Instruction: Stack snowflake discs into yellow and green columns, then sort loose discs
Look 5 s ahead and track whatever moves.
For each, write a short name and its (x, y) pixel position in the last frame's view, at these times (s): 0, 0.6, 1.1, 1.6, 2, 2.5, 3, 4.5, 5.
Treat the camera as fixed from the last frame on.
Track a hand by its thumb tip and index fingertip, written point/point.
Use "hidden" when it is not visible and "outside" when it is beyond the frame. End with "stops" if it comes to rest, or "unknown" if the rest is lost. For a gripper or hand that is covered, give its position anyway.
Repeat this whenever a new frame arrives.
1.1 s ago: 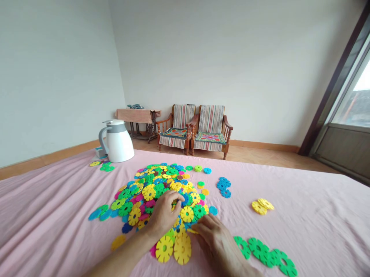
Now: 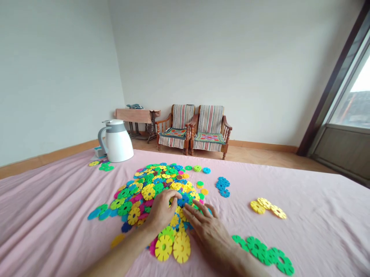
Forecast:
yellow snowflake disc: hidden (237, 197) (255, 202) (266, 202) (266, 202) (266, 202) (266, 202) hidden hidden
yellow snowflake disc: hidden hidden hidden (192, 215) (204, 213) hidden hidden hidden hidden
yellow snowflake disc: hidden hidden hidden (187, 210) (191, 208) (188, 205) (196, 211) (270, 202) hidden
yellow snowflake disc: hidden hidden hidden hidden (191, 222) (191, 222) (191, 222) (188, 226) (264, 195)
left hand: (176, 198)/(182, 198) (176, 198)/(180, 199) (175, 224)/(172, 213) (186, 215)/(190, 214) (189, 211)/(192, 213) (188, 205)/(192, 203) (191, 214)/(197, 201) (181, 198)/(185, 197) (181, 198)/(185, 198)
right hand: (192, 227)/(180, 212) (242, 194)/(237, 193) (251, 197)/(247, 195) (207, 219)/(201, 208) (207, 213)/(201, 214) (257, 191)/(253, 186) (205, 217)/(200, 213) (189, 229)/(181, 224) (268, 192)/(263, 189)

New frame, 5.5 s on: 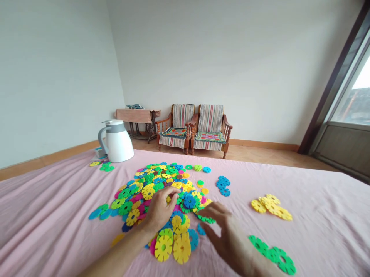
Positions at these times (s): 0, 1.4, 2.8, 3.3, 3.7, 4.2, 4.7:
yellow snowflake disc: (182, 252) (203, 249) (280, 218) (280, 218) (280, 218) (280, 218) hidden
yellow snowflake disc: (181, 240) (181, 240) (181, 240) (197, 233) (234, 228) (282, 223) (282, 223)
right hand: (205, 221)/(197, 215) (205, 256)/(203, 242) (211, 213)/(203, 211) (200, 224)/(195, 226) (267, 191)/(261, 193) (205, 214)/(198, 214) (189, 228)/(182, 231)

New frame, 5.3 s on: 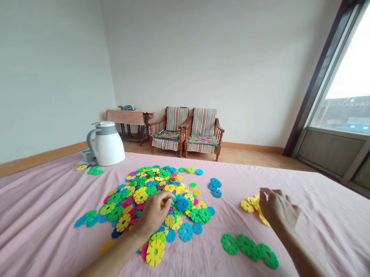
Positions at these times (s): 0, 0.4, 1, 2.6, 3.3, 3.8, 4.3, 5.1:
yellow snowflake disc: (235, 225) (274, 222) (274, 222) (274, 222) hidden hidden hidden hidden
yellow snowflake disc: (155, 252) (155, 252) (190, 233) (269, 219) stops
yellow snowflake disc: hidden hidden hidden (200, 220) (200, 225) (198, 224) (197, 225) (209, 210)
lime green snowflake disc: (158, 239) (158, 239) hidden (190, 221) (187, 170) (189, 169) stops
left hand: (171, 199)/(175, 199) (169, 198)/(174, 198) (169, 198)/(173, 198) (191, 234)/(197, 212) (188, 176)/(187, 168) unknown
right hand: (263, 192)/(260, 193) (184, 231)/(173, 220) (194, 235)/(188, 238) (195, 220)/(194, 216) (195, 222)/(192, 224) (194, 224)/(192, 222) (191, 224)/(192, 222) (213, 204)/(206, 204)

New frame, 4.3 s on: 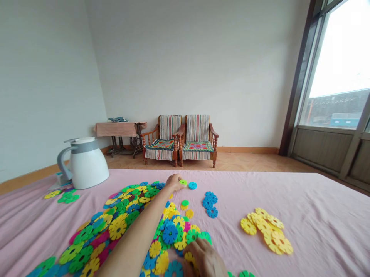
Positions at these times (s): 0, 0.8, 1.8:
yellow snowflake disc: (191, 261) (202, 241) (185, 257)
left hand: (184, 181)/(182, 178) (174, 200)/(176, 195) (168, 260)/(171, 261)
right hand: (182, 260)/(184, 257) (206, 232)/(199, 232) (181, 259)/(179, 252)

